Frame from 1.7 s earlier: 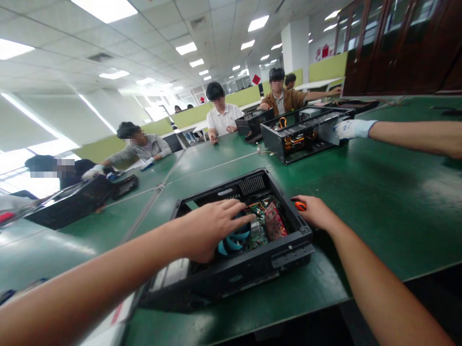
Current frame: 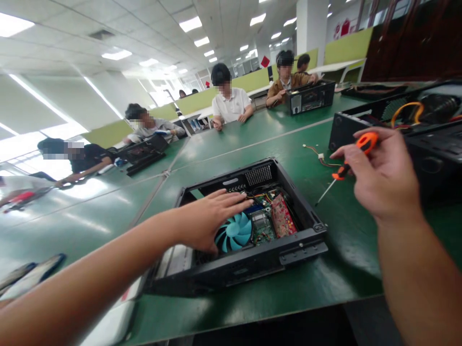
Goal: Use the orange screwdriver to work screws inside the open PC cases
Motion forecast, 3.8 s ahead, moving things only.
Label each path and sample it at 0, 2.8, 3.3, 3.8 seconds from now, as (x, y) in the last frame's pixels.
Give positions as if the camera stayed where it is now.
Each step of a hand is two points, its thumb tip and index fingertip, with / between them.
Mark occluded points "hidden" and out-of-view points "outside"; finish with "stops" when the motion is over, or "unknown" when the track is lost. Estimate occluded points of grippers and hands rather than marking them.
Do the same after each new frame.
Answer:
orange and black screwdriver: (350, 161) (253, 218) (256, 230) (209, 246)
black PC case with green motherboard: (237, 233) hidden hidden (159, 237)
right hand: (346, 152)/(355, 134) (258, 221)/(252, 219) (254, 240)/(254, 233) (213, 251)/(201, 252)

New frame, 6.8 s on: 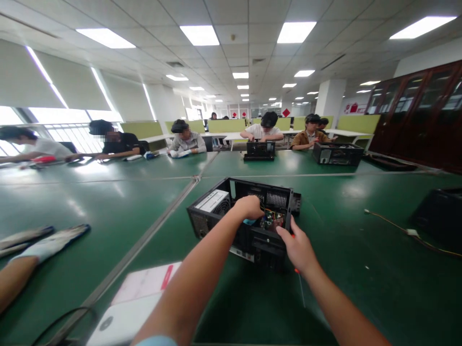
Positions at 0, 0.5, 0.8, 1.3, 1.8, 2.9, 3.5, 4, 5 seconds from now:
orange and black screwdriver: (297, 272) (204, 224) (210, 219) (310, 248) (297, 242) (281, 225) stops
black PC case with green motherboard: (245, 221) (149, 194) (123, 186) (210, 186) stops
left hand: (262, 214)/(257, 212) (193, 191)/(192, 195) (192, 173)/(193, 174) (271, 223)/(270, 214) (301, 252)/(297, 226) (286, 229)/(285, 229) (286, 230)/(286, 230) (286, 230)/(284, 228) (284, 226)/(281, 226)
right hand: (279, 227)/(284, 214) (185, 198)/(202, 191) (189, 191)/(204, 190) (279, 231)/(276, 229) (298, 216)/(293, 213) (279, 236)/(278, 232) (281, 237)/(281, 235) (278, 239)/(281, 237) (276, 241)/(278, 235)

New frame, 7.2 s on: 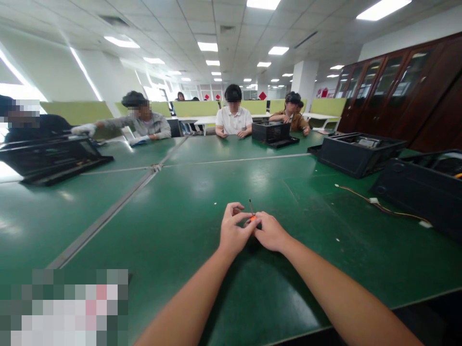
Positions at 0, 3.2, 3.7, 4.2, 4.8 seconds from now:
orange and black screwdriver: (253, 218) (429, 298) (370, 183) (344, 150) (293, 191)
black PC case with orange cables and red card: (424, 187) (321, 237) (308, 226) (293, 220) (276, 215)
left hand: (257, 220)/(255, 217) (243, 198)/(245, 223) (380, 344)/(343, 266) (268, 235)/(268, 218) (266, 230)/(273, 194)
right hand: (249, 228)/(246, 229) (403, 287)/(422, 265) (358, 188)/(350, 185) (343, 149)/(334, 151) (298, 168)/(289, 172)

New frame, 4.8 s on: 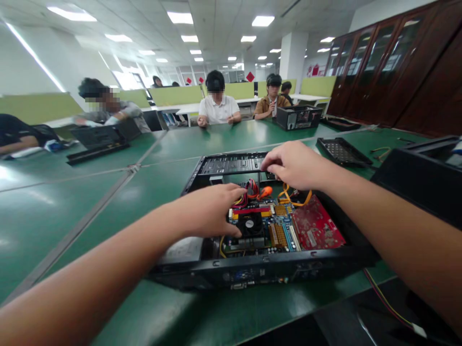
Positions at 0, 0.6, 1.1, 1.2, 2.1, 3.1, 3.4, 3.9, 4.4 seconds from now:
orange and black screwdriver: (266, 192) (273, 203) (267, 182) (266, 187) (266, 195) (264, 214) (227, 207) (225, 217) (225, 211)
left hand: (237, 238)/(247, 196) (144, 252)/(170, 249) (145, 248)/(167, 256) (144, 245)/(167, 254) (139, 258)/(166, 254) (137, 262)/(166, 255) (140, 259)/(165, 258) stops
right hand: (269, 168)/(261, 171) (284, 216)/(277, 210) (264, 186)/(259, 175) (262, 188)/(259, 183) (265, 193)/(260, 194) (268, 213)/(256, 212) (230, 205)/(223, 207) (225, 216)/(222, 219) (225, 210)/(216, 209)

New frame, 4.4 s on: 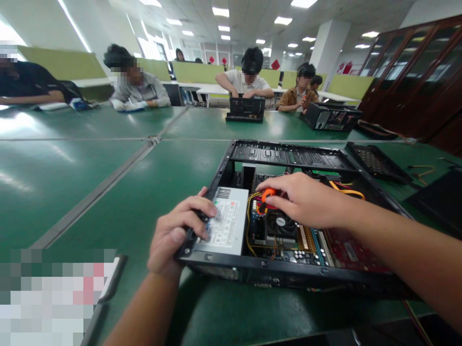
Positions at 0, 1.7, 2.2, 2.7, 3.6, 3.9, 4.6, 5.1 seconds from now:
orange and black screwdriver: (266, 200) (415, 284) (262, 205) (266, 208) (272, 213) (264, 220) (275, 234) (270, 220)
black PC case with orange cables and red card: (289, 219) (320, 224) (184, 180) (23, 150) (60, 166) (60, 166) (60, 166) hidden
left hand: (185, 236)/(204, 240) (284, 236)/(276, 210) (224, 187)/(210, 185) unknown
right hand: (267, 199)/(254, 195) (372, 282)/(362, 260) (251, 225)/(265, 176) (117, 206)/(138, 153) (270, 194)/(267, 187) (264, 193)/(264, 192) (264, 202)/(260, 202) (276, 196)/(258, 200)

